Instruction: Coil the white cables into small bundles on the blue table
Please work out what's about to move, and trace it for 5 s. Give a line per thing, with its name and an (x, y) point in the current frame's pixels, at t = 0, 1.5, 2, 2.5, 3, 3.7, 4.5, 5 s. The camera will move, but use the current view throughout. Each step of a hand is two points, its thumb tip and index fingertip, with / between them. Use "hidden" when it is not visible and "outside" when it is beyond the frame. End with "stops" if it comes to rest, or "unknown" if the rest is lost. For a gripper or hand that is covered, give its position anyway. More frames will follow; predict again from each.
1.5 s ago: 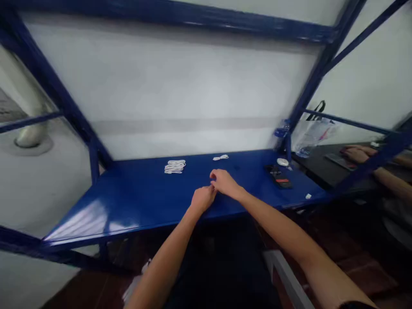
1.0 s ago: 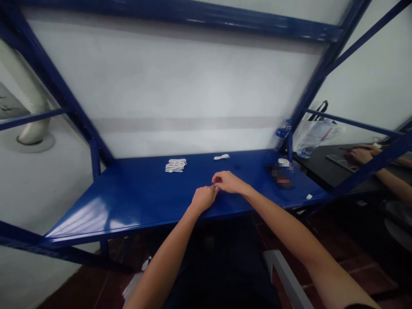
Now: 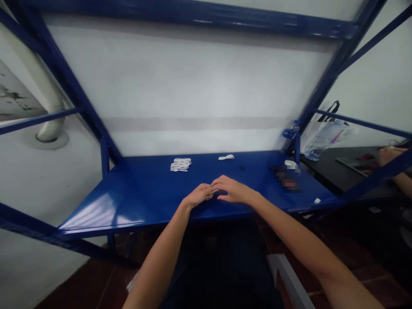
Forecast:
white coiled cable: (215, 191) (216, 183) (214, 180) (213, 179) (213, 179) (213, 180) (216, 182) (216, 189)
left hand: (217, 186)/(214, 195) (210, 183)/(213, 191) (209, 182)/(212, 187) (210, 182)/(211, 187) (211, 182)/(211, 187) (210, 181)/(208, 189) (213, 184)/(215, 186) (212, 189)/(213, 191)
right hand: (218, 198)/(211, 192) (216, 190)/(210, 191) (214, 185)/(212, 186) (213, 186)/(213, 186) (215, 186)/(213, 191) (216, 188)/(213, 187) (219, 187)/(218, 185) (221, 187)/(217, 187)

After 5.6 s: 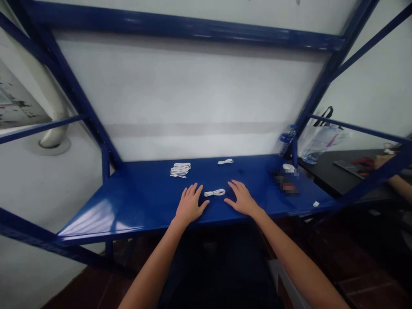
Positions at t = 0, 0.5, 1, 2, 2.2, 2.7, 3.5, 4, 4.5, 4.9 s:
white coiled cable: (214, 193) (214, 193) (214, 193) (214, 193) (209, 190) (223, 164) stops
white coiled cable: (178, 174) (178, 174) (178, 174) (178, 174) (178, 174) (179, 173) (203, 193) (210, 190) (217, 185) (213, 182)
right hand: (225, 198)/(227, 182) (224, 201)/(225, 188) (225, 200)/(226, 188) (221, 197)/(219, 186) (214, 189)/(210, 188) (228, 166)/(225, 163) (206, 199)/(204, 182) (211, 189)/(209, 191) (218, 178)/(220, 187) (242, 174)/(242, 175)

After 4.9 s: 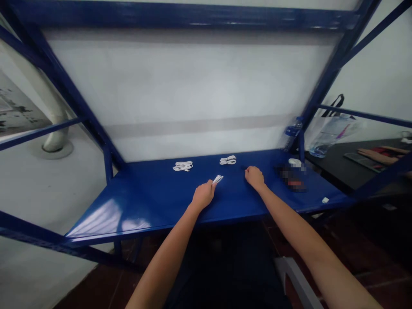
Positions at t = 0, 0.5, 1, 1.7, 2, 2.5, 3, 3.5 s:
white coiled cable: (216, 181) (214, 178) (221, 185) (220, 187) (221, 188) (216, 184) stops
left hand: (216, 184)/(213, 188) (213, 181)/(212, 187) (220, 188)/(216, 189) (222, 190)/(216, 180) (222, 189)/(218, 191) (213, 184)/(215, 193) (218, 184)/(218, 192) (216, 179)/(212, 193)
right hand: (246, 171)/(246, 172) (251, 165)/(251, 170) (240, 165)/(239, 167) (222, 183)/(223, 187) (224, 186)/(224, 190) (219, 187)/(219, 192) (222, 189)/(220, 189) (219, 189)/(214, 190)

